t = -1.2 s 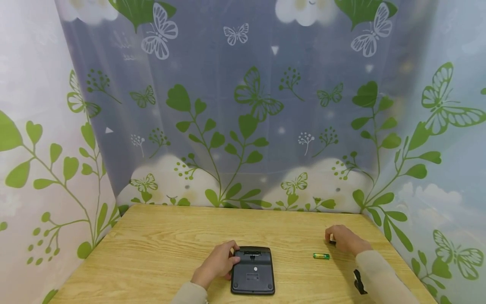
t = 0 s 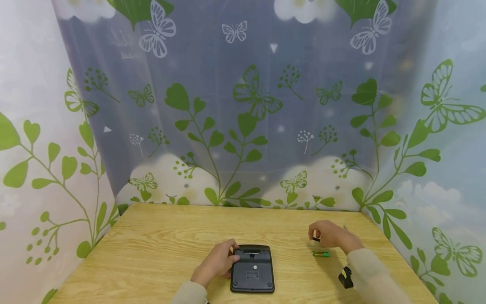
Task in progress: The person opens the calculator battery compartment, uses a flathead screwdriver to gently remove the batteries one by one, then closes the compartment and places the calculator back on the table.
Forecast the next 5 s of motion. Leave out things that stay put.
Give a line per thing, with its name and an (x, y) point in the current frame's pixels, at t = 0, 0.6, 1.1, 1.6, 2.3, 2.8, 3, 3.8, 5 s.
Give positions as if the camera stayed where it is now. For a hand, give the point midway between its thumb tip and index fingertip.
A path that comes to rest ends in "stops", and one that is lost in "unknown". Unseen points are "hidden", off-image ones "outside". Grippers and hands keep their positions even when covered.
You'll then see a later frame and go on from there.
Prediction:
small black battery cover: (316, 239) (297, 242) (288, 243) (286, 240) (277, 241) (268, 246) (265, 247) (254, 249) (246, 248)
right hand: (314, 236) (295, 240) (284, 241) (281, 239) (272, 240) (264, 243) (262, 244) (253, 246) (250, 246)

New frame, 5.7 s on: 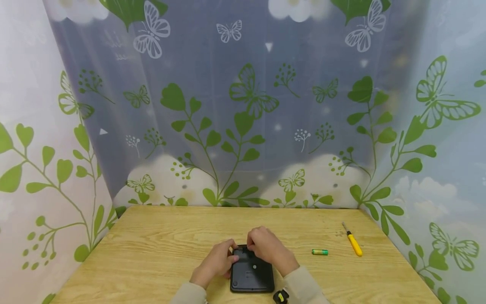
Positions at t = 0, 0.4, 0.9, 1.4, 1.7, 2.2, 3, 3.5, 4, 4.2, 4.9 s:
small black battery cover: (245, 248) (245, 248) (245, 250) (246, 250) (245, 250) (244, 251) (245, 252) (243, 251) (246, 250) (248, 249) (254, 243)
right hand: (249, 242) (250, 244) (248, 247) (248, 248) (249, 249) (247, 248) (248, 248) (248, 248) (248, 248) (250, 246) (260, 248)

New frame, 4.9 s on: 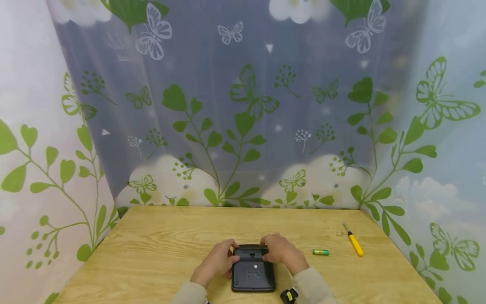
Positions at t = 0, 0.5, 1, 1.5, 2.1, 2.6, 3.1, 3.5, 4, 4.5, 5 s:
black desktop calculator: (253, 269) (253, 267) (252, 266) (251, 261) (250, 256) (248, 254) (245, 248) (244, 245) (248, 245) (250, 246) (254, 249)
left hand: (240, 248) (236, 248) (237, 257) (238, 250) (237, 247) (238, 248) (235, 238) (237, 233) (241, 234) (245, 239) (253, 247)
right hand: (261, 248) (261, 248) (260, 247) (260, 245) (262, 243) (260, 244) (259, 245) (259, 243) (262, 220) (260, 219) (259, 224)

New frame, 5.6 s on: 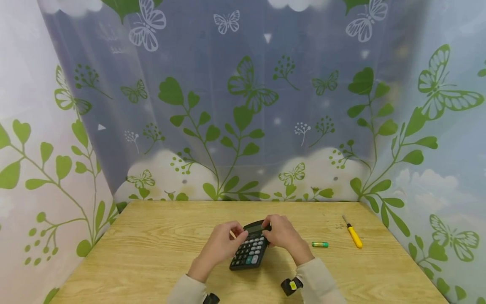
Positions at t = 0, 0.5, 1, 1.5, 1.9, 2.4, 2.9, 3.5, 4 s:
left hand: (247, 231) (230, 226) (230, 226) (228, 228) (228, 230) (228, 231) (228, 236) (228, 237) unknown

